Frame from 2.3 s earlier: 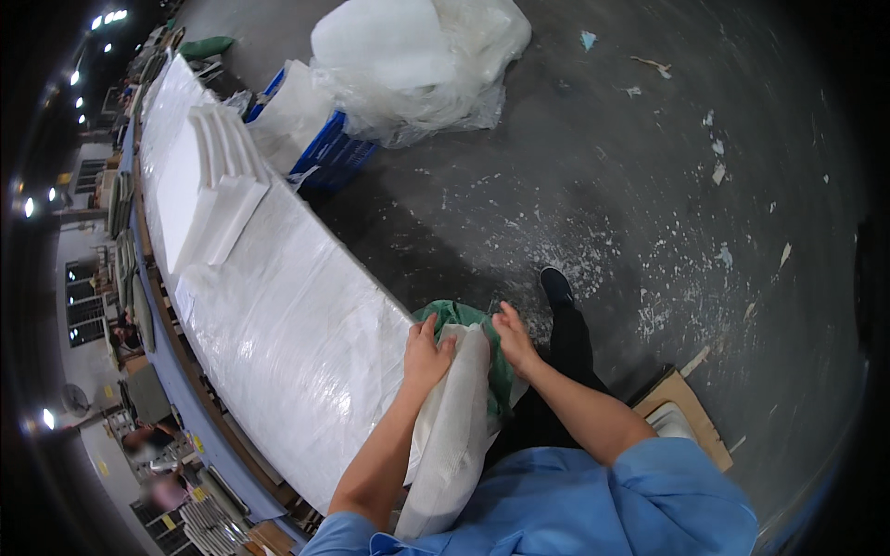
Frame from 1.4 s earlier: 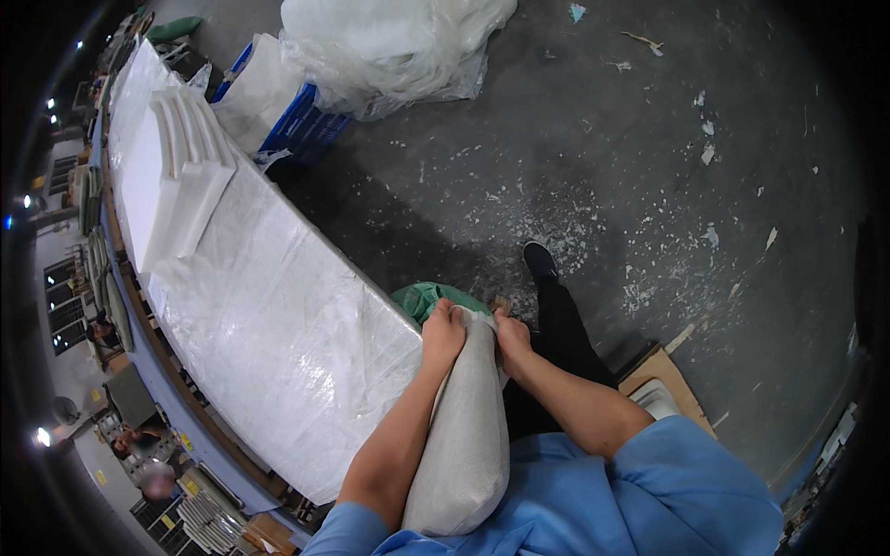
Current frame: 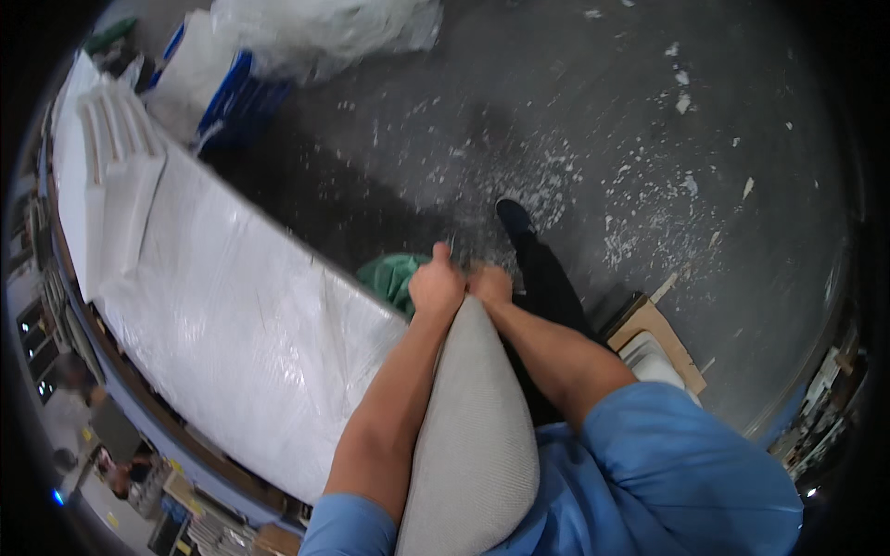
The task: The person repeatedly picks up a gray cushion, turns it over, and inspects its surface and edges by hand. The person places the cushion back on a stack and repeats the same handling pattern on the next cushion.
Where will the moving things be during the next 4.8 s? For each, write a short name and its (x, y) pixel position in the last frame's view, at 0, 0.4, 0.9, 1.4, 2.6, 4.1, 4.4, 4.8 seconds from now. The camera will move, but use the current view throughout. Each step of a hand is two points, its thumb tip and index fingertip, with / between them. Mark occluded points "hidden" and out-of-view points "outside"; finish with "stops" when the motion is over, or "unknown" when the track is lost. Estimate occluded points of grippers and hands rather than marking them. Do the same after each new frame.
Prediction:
light gray fabric cushion: (469, 431) (431, 422) (446, 428) (505, 432) (494, 449) (484, 476) (501, 487) (477, 451)
left hand: (447, 263)/(444, 250) (448, 297)/(449, 295) (456, 292)/(450, 288) (476, 275)/(462, 286) (507, 528)/(458, 478) (521, 510)/(481, 457) (479, 498)/(471, 439) (428, 420)/(422, 390)
right hand: (469, 280)/(474, 280) (465, 281)/(465, 283) (470, 281)/(473, 282) (479, 276)/(486, 280) (515, 393)/(469, 385) (441, 355)/(447, 367) (565, 473)/(499, 451) (522, 396)/(517, 396)

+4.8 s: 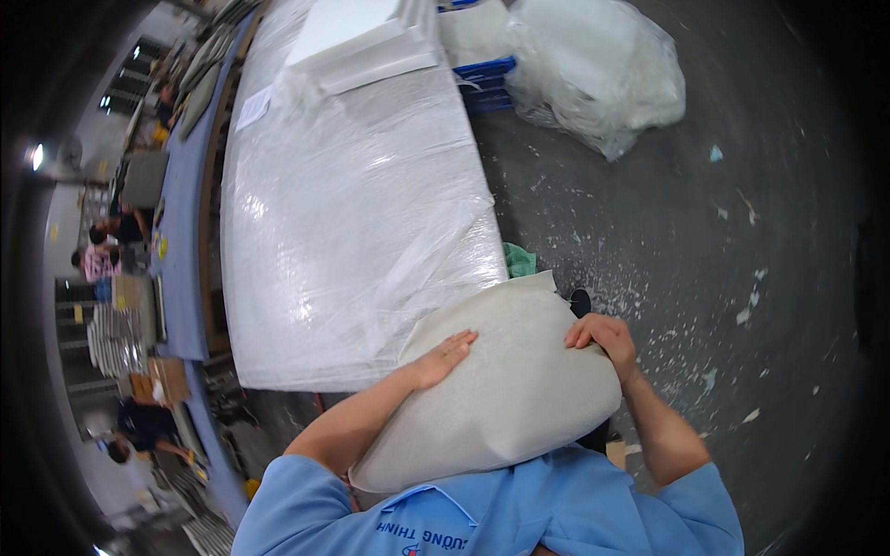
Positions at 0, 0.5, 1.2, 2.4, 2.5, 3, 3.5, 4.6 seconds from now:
light gray fabric cushion: (494, 386) (505, 402) (511, 405) (493, 398) (490, 391) (436, 387) (422, 361) (404, 404)
left hand: (467, 349)/(472, 334) (443, 320)/(437, 312) (453, 317)/(452, 316) (415, 332)/(413, 331) (404, 363)/(412, 360) (348, 431)/(360, 418) (305, 428)/(319, 405) (381, 434)/(373, 408)
right hand: (589, 326)/(573, 340) (498, 293)/(495, 282) (480, 292)/(494, 295) (505, 294)/(502, 276) (543, 294)/(538, 278) (537, 210)/(512, 268) (488, 202)/(479, 240) (362, 383)/(363, 380)

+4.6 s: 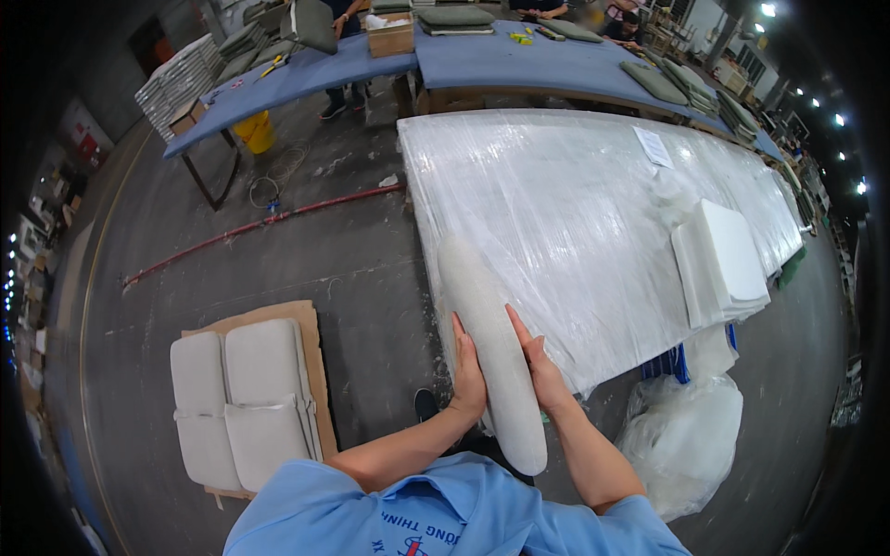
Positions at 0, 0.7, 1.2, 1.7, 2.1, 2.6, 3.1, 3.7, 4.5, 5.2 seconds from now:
light gray fabric cushion: (495, 353) (521, 347) (526, 316) (531, 315) (515, 328) (498, 332) stops
left hand: (460, 330)/(462, 309) (466, 335)/(459, 324) (486, 288)/(470, 270) (524, 318)/(497, 272) (504, 282)/(492, 257) (487, 197)/(481, 194) (475, 201)/(478, 199) (488, 197)/(501, 208) (490, 189)/(500, 210) (481, 191)/(483, 204)
right hand: (546, 336)/(508, 312) (502, 338)/(484, 354) (537, 281)/(507, 291) (586, 305)/(546, 270) (545, 280)/(526, 261) (517, 204)/(523, 197) (505, 181)/(504, 198) (504, 170)/(514, 191) (502, 179)/(503, 173) (496, 170)/(496, 192)

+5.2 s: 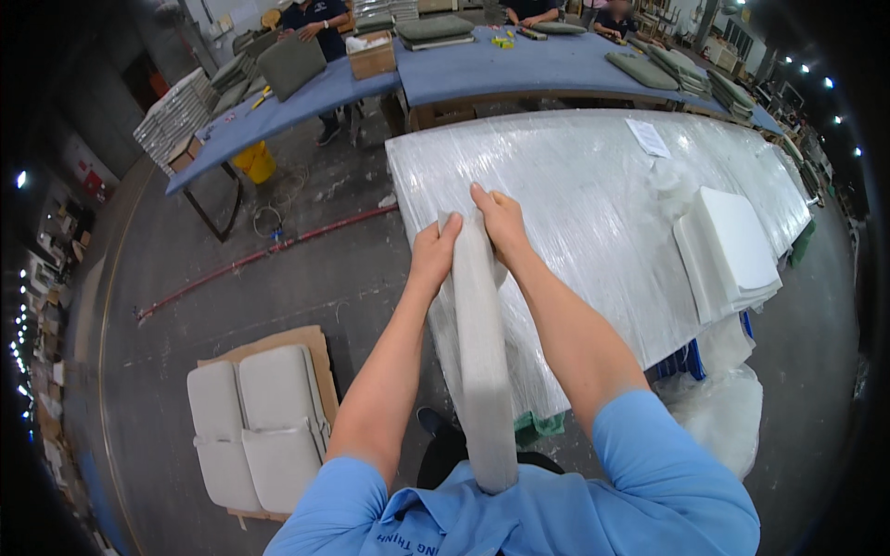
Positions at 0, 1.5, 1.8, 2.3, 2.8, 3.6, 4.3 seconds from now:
light gray fabric cushion: (481, 350) (497, 343) (502, 349) (505, 351) (494, 348) (499, 342) (502, 333)
left hand: (456, 213)/(462, 224) (503, 221)/(509, 232) (520, 220)/(526, 234) (525, 221)/(529, 235) (531, 226)/(526, 245) (505, 224)/(504, 239) (508, 214)/(511, 226)
right hand: (469, 189)/(474, 211) (525, 188)/(527, 207) (521, 195)/(528, 207) (512, 208)/(518, 214) (511, 187)/(509, 214) (497, 317)/(495, 313) (501, 373)/(530, 315)

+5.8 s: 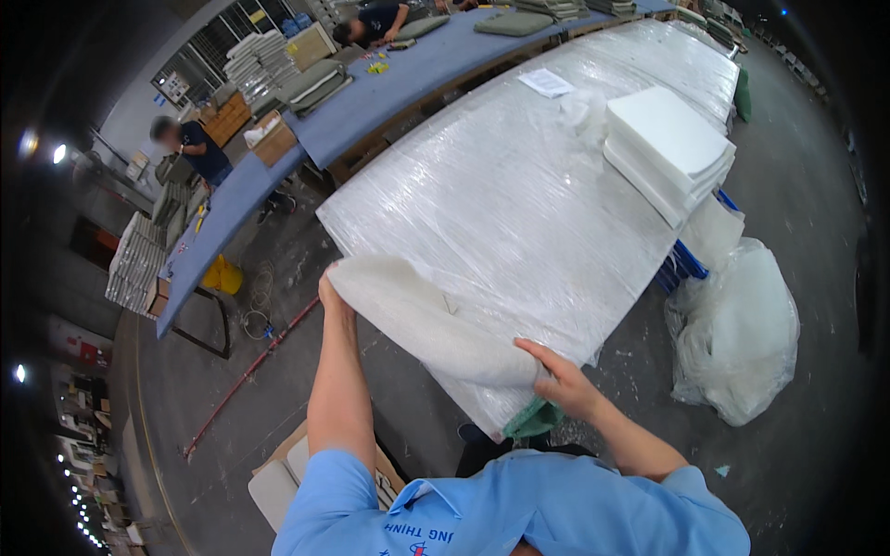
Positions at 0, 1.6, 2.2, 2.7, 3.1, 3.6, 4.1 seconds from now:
light gray fabric cushion: (435, 327) (435, 356) (436, 318) (448, 338) (507, 335) (521, 315) (531, 328)
left hand: (334, 259)/(346, 252) (397, 326)/(420, 313) (466, 373)/(431, 338) (497, 418)/(490, 393) (436, 406)/(419, 353) (520, 407)/(493, 364) (519, 322)/(507, 293)
right hand: (525, 377)/(517, 334) (430, 301)/(415, 311) (488, 314)/(453, 321) (501, 353)/(499, 292) (579, 333)/(585, 275) (538, 270)/(544, 244) (554, 263)/(532, 254)

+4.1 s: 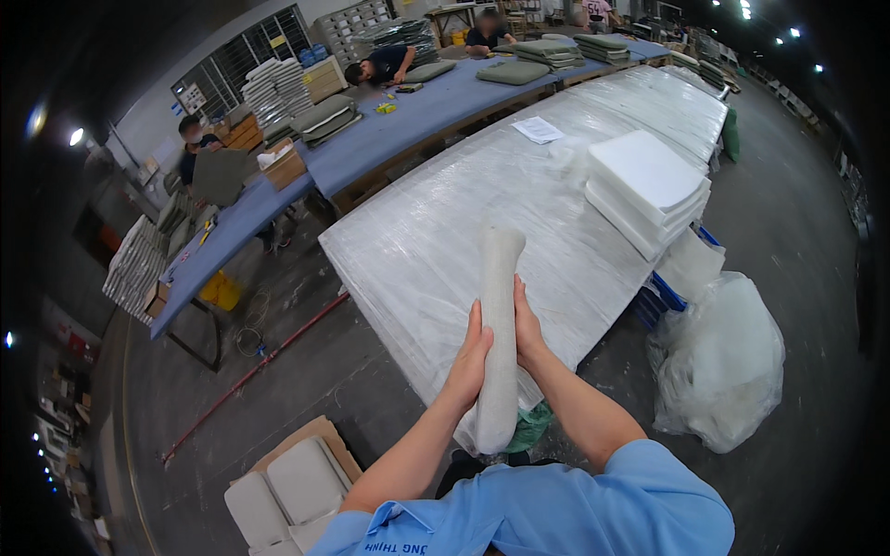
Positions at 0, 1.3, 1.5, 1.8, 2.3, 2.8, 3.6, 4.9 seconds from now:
light gray fabric cushion: (498, 336) (507, 326) stops
left hand: (486, 325)/(477, 304) (492, 316)/(488, 291) (494, 326)/(488, 296) (490, 337)/(489, 307) (498, 374)/(495, 326) (488, 332)/(492, 307) (498, 219)/(499, 220) (495, 190)/(493, 215)
right hand: (519, 280)/(502, 276) (527, 310)/(530, 295) (505, 325)/(526, 303) (516, 346)/(528, 314) (491, 401)/(530, 346) (507, 367)/(530, 330) (523, 211)/(507, 227) (515, 228)/(498, 244)

